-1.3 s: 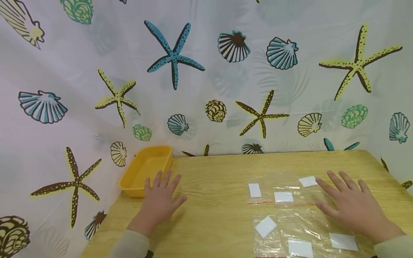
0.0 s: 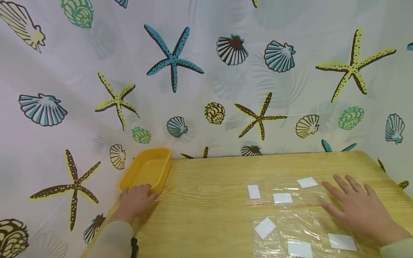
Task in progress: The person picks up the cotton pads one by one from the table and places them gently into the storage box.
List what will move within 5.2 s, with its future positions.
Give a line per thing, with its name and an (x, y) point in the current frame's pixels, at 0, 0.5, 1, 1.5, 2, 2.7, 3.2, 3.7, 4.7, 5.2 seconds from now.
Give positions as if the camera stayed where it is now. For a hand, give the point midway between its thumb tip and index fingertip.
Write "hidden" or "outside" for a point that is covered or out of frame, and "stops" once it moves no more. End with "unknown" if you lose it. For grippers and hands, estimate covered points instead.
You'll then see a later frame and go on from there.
yellow plastic storage box: (146, 171) (146, 173) (152, 176) (161, 179) (177, 184) (194, 191) (215, 199) (224, 204) (227, 210) (228, 210)
left hand: (150, 185) (151, 187) (157, 191) (167, 194) (182, 202) (200, 214) (220, 225) (231, 231) (202, 187) (196, 186)

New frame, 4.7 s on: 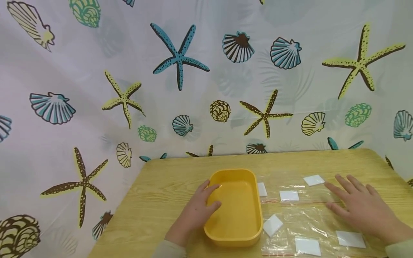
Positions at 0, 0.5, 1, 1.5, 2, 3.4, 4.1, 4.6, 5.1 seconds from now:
cotton pad in clear zip bag: (314, 181) (314, 181) (314, 181) (314, 181) (313, 181) (311, 176) (260, 184) (237, 196) (239, 210)
right hand: (301, 187) (298, 186) (296, 183) (290, 182) (288, 183) (294, 174) (250, 181) (225, 187) (225, 192)

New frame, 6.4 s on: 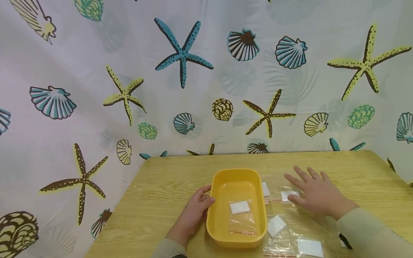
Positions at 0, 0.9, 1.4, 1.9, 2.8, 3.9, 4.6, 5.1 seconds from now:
cotton pad in clear zip bag: (289, 194) (289, 194) (289, 194) (289, 194) (290, 192) (288, 188) (282, 182) (268, 183)
right hand: (267, 179) (271, 182) (271, 183) (271, 187) (271, 186) (273, 183) (269, 178) (256, 177)

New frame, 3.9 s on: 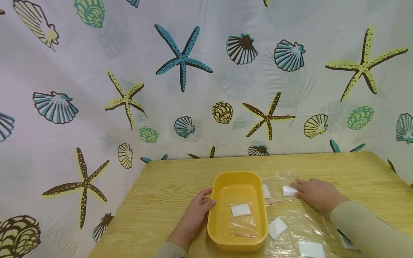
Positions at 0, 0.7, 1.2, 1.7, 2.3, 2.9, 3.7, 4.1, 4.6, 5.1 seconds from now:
cotton pad in clear zip bag: (289, 190) (282, 184) (269, 184) (254, 191) (240, 195) (239, 217) stops
right hand: (274, 185) (269, 180) (257, 179) (243, 185) (230, 189) (229, 191) (249, 177) (250, 179) (247, 183) unknown

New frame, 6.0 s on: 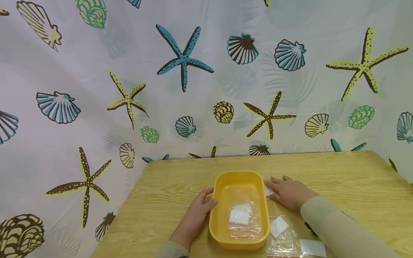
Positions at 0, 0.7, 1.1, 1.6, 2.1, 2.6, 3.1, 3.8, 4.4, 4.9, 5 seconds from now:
cotton pad in small clear zip bag: (268, 191) (268, 187) (268, 182) (270, 190) (271, 189) (270, 177) (250, 182) (245, 195) stops
right hand: (249, 182) (252, 180) (254, 177) (256, 183) (258, 184) (259, 175) (241, 182) (240, 188) (253, 193) (259, 207) (259, 212)

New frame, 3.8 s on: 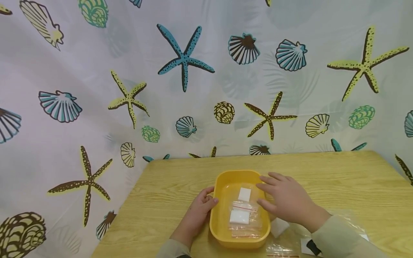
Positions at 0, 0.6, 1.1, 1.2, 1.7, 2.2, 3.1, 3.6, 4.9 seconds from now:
cotton pad in clear zip bag: (279, 229) (279, 229) (279, 229) (279, 229) (279, 229) (279, 226) (279, 225) (283, 207) (257, 194)
right hand: (241, 187) (253, 193) (259, 206) (260, 211) (261, 224) (262, 225) (265, 213) (269, 198) (245, 187)

